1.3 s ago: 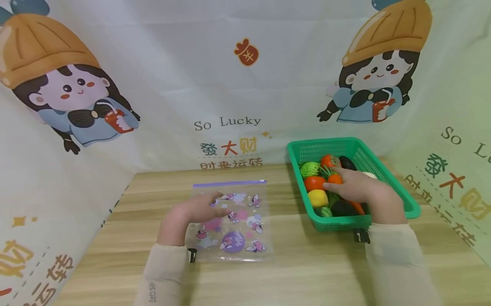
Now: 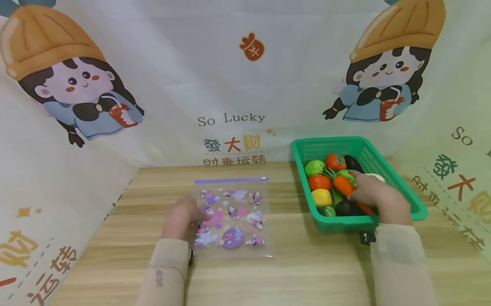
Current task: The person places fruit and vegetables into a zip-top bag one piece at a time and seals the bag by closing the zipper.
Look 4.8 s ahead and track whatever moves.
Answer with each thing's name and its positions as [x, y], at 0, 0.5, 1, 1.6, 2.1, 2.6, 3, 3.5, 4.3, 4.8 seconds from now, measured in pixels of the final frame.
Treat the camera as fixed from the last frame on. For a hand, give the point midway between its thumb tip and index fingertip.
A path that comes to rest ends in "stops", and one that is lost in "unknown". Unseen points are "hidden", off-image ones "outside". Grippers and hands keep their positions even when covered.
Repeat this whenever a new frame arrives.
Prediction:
clear printed zip-top bag with purple zipper: [232, 217] [227, 217] [220, 216] [232, 196] [251, 196] [269, 197] [269, 178] [261, 191] [269, 203] [262, 203]
orange carrot with green top: [350, 191] [355, 181] [361, 171] [360, 158] [342, 159] [320, 166] [308, 169] [307, 169] [332, 165] [331, 147]
left hand: [200, 212] [196, 214] [190, 192] [208, 165] [211, 163] [237, 164] [268, 173] [255, 177] [249, 181] [256, 180]
right hand: [335, 181] [342, 177] [346, 168] [341, 148] [313, 154] [295, 165] [281, 165] [283, 164] [307, 148] [331, 132]

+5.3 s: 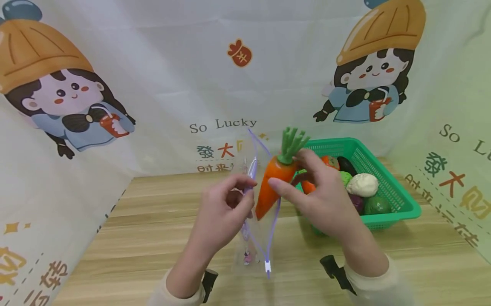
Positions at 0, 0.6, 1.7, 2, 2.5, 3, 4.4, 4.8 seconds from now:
clear printed zip-top bag with purple zipper: [256, 217] [244, 217] [269, 213] [263, 212] [257, 216] stops
orange carrot with green top: [274, 183] [243, 244] [272, 254] [263, 253] [255, 256] [253, 255] [248, 256] [250, 257]
black avocado: [340, 211] [340, 211] [340, 211] [340, 211] [340, 211] [341, 209] [335, 169] [295, 154]
left hand: [249, 188] [214, 180] [239, 194] [235, 186] [232, 185] [228, 186] [229, 183] [232, 184]
right hand: [269, 170] [274, 184] [284, 160] [286, 161] [296, 166] [323, 201] [319, 160] [300, 147]

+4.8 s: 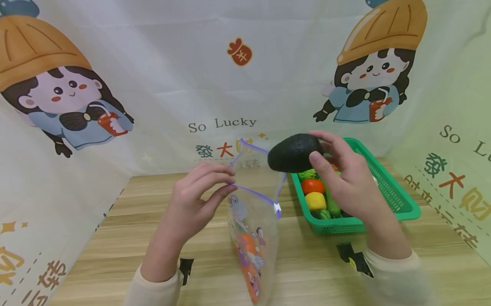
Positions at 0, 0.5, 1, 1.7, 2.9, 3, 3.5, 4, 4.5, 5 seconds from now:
clear printed zip-top bag with purple zipper: [255, 217] [252, 219] [249, 218] [250, 219] [259, 227] [259, 227] [258, 227] [256, 228] stops
orange carrot with green top: [249, 258] [244, 258] [239, 264] [240, 264] [242, 269] stops
black avocado: [295, 154] [264, 194] [247, 247] [248, 246] [260, 251] stops
green avocado: [324, 214] [324, 214] [324, 214] [324, 214] [322, 211] [324, 208] [323, 171] [301, 167] [290, 191] [247, 223]
left hand: [231, 184] [230, 184] [229, 184] [231, 183] [251, 192] [251, 192] [250, 191] [247, 191] stops
right hand: [300, 147] [265, 173] [266, 184] [295, 171] [314, 206] [312, 201] [313, 168] [298, 167] [285, 186] [302, 173]

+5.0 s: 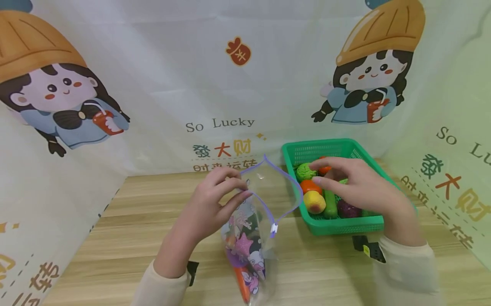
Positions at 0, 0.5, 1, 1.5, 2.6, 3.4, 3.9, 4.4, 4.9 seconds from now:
green avocado: [246, 225] [250, 228] stops
white pear: [362, 185] [362, 185] [362, 189] [362, 189] [350, 196] [348, 197] [354, 188] [331, 160] [296, 159]
right hand: [300, 174] [320, 165] [336, 173] [343, 180] [340, 175] [336, 190] [336, 182] [317, 155] [291, 159]

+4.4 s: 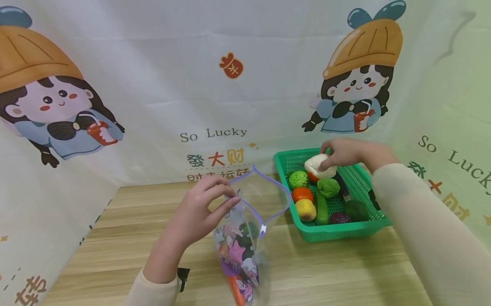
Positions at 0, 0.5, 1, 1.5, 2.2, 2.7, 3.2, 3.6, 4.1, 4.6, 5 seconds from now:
green avocado: [245, 235] [245, 235] [247, 235] [241, 240] [226, 229] [230, 228] [230, 228] [227, 229] stops
white pear: [321, 167] [286, 166] [266, 181] [256, 220] [244, 232] [249, 228] [250, 227] [247, 228] [244, 229] stops
left hand: [232, 198] [233, 198] [233, 199] [231, 199] [221, 187] stops
right hand: [308, 162] [282, 166] [262, 180] [253, 196] [266, 199] [266, 193] [290, 185] [287, 173] [292, 189] [289, 193] [291, 189]

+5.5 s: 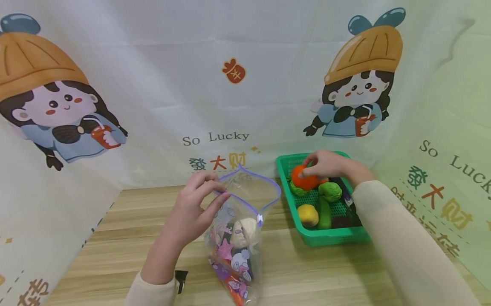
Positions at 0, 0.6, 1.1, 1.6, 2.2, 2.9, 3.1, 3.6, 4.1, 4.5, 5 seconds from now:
clear printed zip-top bag with purple zipper: [236, 232] [236, 233] [234, 233] [233, 234] [231, 237] [233, 236] [247, 220] [259, 219] [254, 221] stops
orange carrot with green top: [232, 284] [232, 285] [232, 284] [230, 286] [213, 289] [221, 292] [256, 278] [277, 273] [256, 284] stops
black avocado: [242, 263] [241, 264] [242, 264] [240, 266] [231, 276] [237, 274] [261, 259] [281, 253] [265, 261] stops
white pear: [244, 232] [244, 232] [241, 232] [238, 239] [238, 245] [243, 242] [255, 226] [257, 238] [247, 239] stops
smooth red-orange tomato: [305, 177] [287, 178] [255, 175] [235, 214] [232, 223] [235, 221] [246, 202] [255, 198] [247, 207] stops
left hand: [223, 193] [224, 194] [226, 195] [225, 195] [223, 192] [221, 190] [215, 187] [221, 195] [220, 189] stops
right hand: [292, 171] [279, 174] [248, 174] [229, 192] [249, 193] [263, 186] [259, 165] [269, 166] [275, 167] [280, 155] [316, 160]

